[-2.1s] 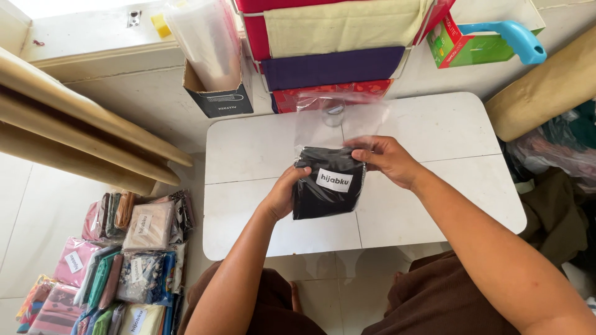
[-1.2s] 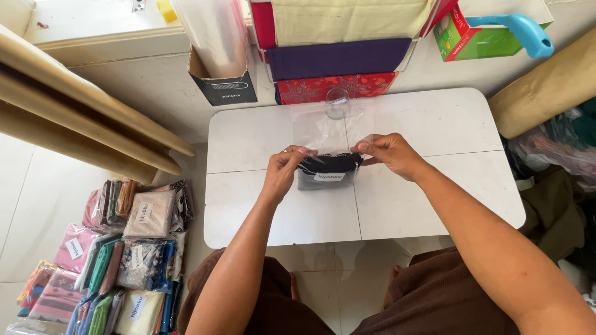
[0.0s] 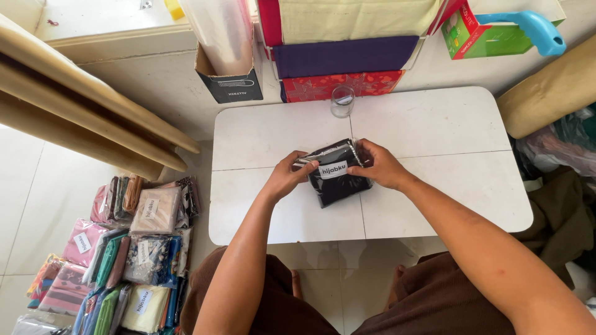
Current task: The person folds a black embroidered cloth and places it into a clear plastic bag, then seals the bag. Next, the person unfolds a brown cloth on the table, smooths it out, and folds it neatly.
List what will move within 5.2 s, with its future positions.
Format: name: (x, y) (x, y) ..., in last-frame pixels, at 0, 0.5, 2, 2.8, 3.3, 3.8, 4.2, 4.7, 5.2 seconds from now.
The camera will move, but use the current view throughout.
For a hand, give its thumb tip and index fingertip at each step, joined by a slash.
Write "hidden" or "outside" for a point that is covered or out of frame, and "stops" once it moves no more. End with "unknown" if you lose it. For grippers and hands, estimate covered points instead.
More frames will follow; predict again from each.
black cloth in clear labeled plastic bag: (336, 173) (342, 153) (332, 174) (336, 171) (328, 205) (131, 287) (142, 263) stops
left hand: (319, 162)/(312, 159) (330, 166)/(305, 145) (332, 178)/(325, 151) (323, 167)/(304, 154) (295, 279)/(281, 232) (118, 300)/(112, 299) (150, 266)/(120, 279) (255, 232)/(255, 208) (321, 211)/(320, 186)
right hand: (347, 172)/(349, 154) (362, 139)/(363, 127) (333, 171)/(337, 146) (346, 165)/(359, 143) (344, 200)/(336, 167) (355, 198)/(346, 173) (362, 197)/(357, 171) (339, 214)/(338, 176) (473, 170)/(477, 151)

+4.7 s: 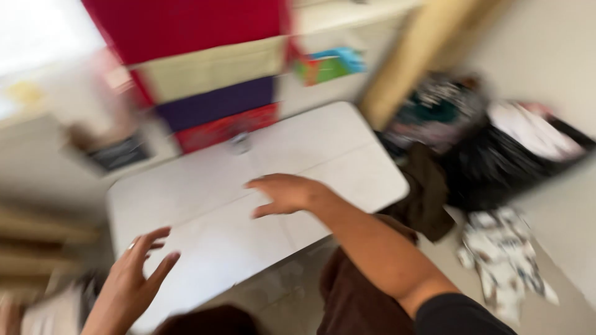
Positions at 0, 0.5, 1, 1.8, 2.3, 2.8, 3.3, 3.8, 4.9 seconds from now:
dark brown cloth: (426, 191) (426, 191) (431, 171) (282, 182) (272, 178) (265, 171) (265, 170) (213, 173) (219, 202)
left hand: (175, 258)/(170, 235) (246, 224)/(240, 203) (368, 238)/(374, 231) (247, 190)/(213, 130) (177, 130)/(204, 153) (172, 151)/(186, 158) (131, 164)/(134, 144) (9, 232)/outside (177, 195)/(179, 178)
right hand: (255, 214)/(248, 183) (347, 147)/(348, 134) (456, 153)/(455, 164) (253, 164)/(233, 150) (230, 170)/(237, 134) (261, 122)/(255, 121) (291, 135)/(281, 120) (338, 104)/(316, 88) (284, 141)/(278, 130)

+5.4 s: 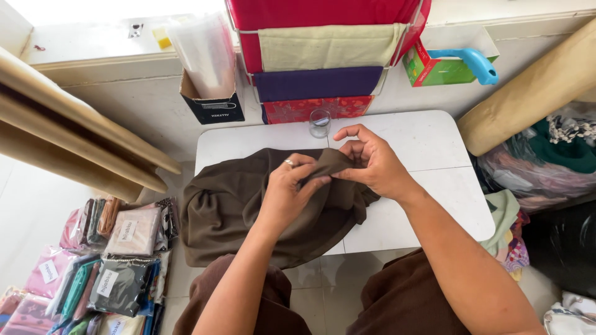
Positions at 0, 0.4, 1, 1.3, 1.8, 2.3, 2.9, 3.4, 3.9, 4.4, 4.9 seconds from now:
left hand: (328, 181)/(320, 176) (307, 176)/(311, 166) (283, 156)/(285, 154) (239, 152)/(245, 144) (112, 174)/(118, 173) (105, 170)/(115, 176) (94, 173)/(105, 169) (101, 170)/(113, 166) (98, 172)/(109, 170) (95, 179)/(103, 174) (100, 179)/(108, 176)
right hand: (335, 178)/(334, 139) (323, 183)/(327, 176) (324, 195)/(325, 184) (331, 191)/(324, 184) (346, 175)/(341, 174) (350, 160)/(353, 152) (369, 159)/(371, 153) (366, 155)/(359, 136) (370, 167)/(369, 167) (374, 204)/(382, 190) (365, 215)/(387, 194)

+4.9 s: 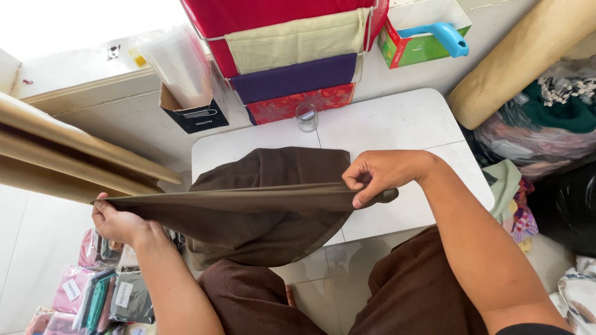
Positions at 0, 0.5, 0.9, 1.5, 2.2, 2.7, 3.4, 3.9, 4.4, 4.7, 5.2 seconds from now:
dark brown cloth: (263, 205) (255, 204) (243, 207) (241, 210) (254, 197) (264, 196) (260, 198) (260, 197) (265, 197) (258, 199) (257, 199)
left hand: (99, 201)/(106, 198) (72, 204)/(86, 199) (37, 229)/(50, 225) (44, 229)/(57, 227) (72, 202)/(88, 211) (134, 205)/(130, 206) (94, 200)/(97, 208) (108, 197)/(107, 201) (123, 194)/(123, 199) (97, 199)/(100, 204) (81, 202)/(91, 211)
right hand: (353, 205)/(371, 182) (350, 174)/(356, 165) (363, 166)/(371, 166) (355, 152)/(358, 160) (378, 143)/(382, 141) (374, 135)/(400, 139) (387, 139)/(395, 138) (408, 117)/(410, 109) (420, 115)/(426, 105) (401, 126)/(403, 113) (388, 133)/(393, 121)

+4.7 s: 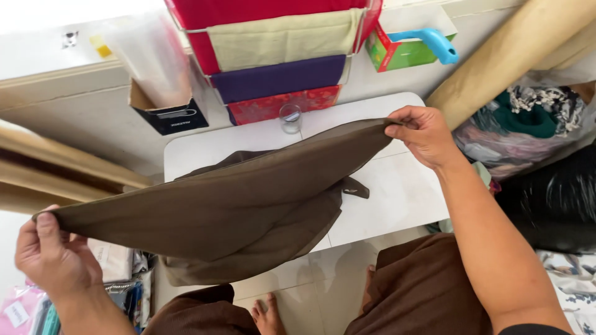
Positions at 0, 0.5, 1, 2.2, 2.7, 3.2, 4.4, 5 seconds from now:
left hand: (47, 215)/(51, 221) (26, 219)/(40, 229) (33, 218)/(42, 226) (36, 218)/(42, 226) (50, 216)/(36, 228) (42, 219)/(31, 229) (89, 227)/(71, 219) (96, 219)/(100, 214)
right hand: (388, 132)/(390, 119) (376, 139)/(381, 128) (374, 134)/(376, 107) (368, 142)/(369, 129) (380, 140)/(368, 116) (374, 130)/(385, 118) (396, 106)/(402, 92) (405, 105)/(401, 102)

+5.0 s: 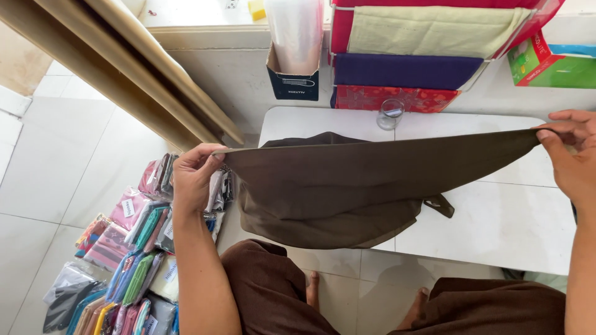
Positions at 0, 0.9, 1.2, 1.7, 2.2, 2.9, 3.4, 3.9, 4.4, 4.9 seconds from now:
dark brown cloth: (340, 186) (354, 197) (341, 193) (349, 196) (343, 199) (334, 169) (275, 149) (308, 195) (334, 204) (319, 195)
left hand: (222, 153)/(225, 150) (336, 153)/(314, 121) (395, 176)/(392, 170) (330, 147)/(339, 144) (272, 142)/(279, 142) outside (312, 287)/(312, 274) (159, 159)/(161, 151) (171, 219)/(188, 213) (102, 156)/(113, 152)
right hand: (544, 132)/(541, 127) (429, 151)/(423, 142) (400, 161)/(396, 147) (379, 174)/(373, 171) (379, 162)/(378, 165) (404, 163)/(399, 146) (455, 139)/(446, 124) (432, 223)/(428, 219) (369, 180)/(366, 161) (426, 160)/(418, 151)

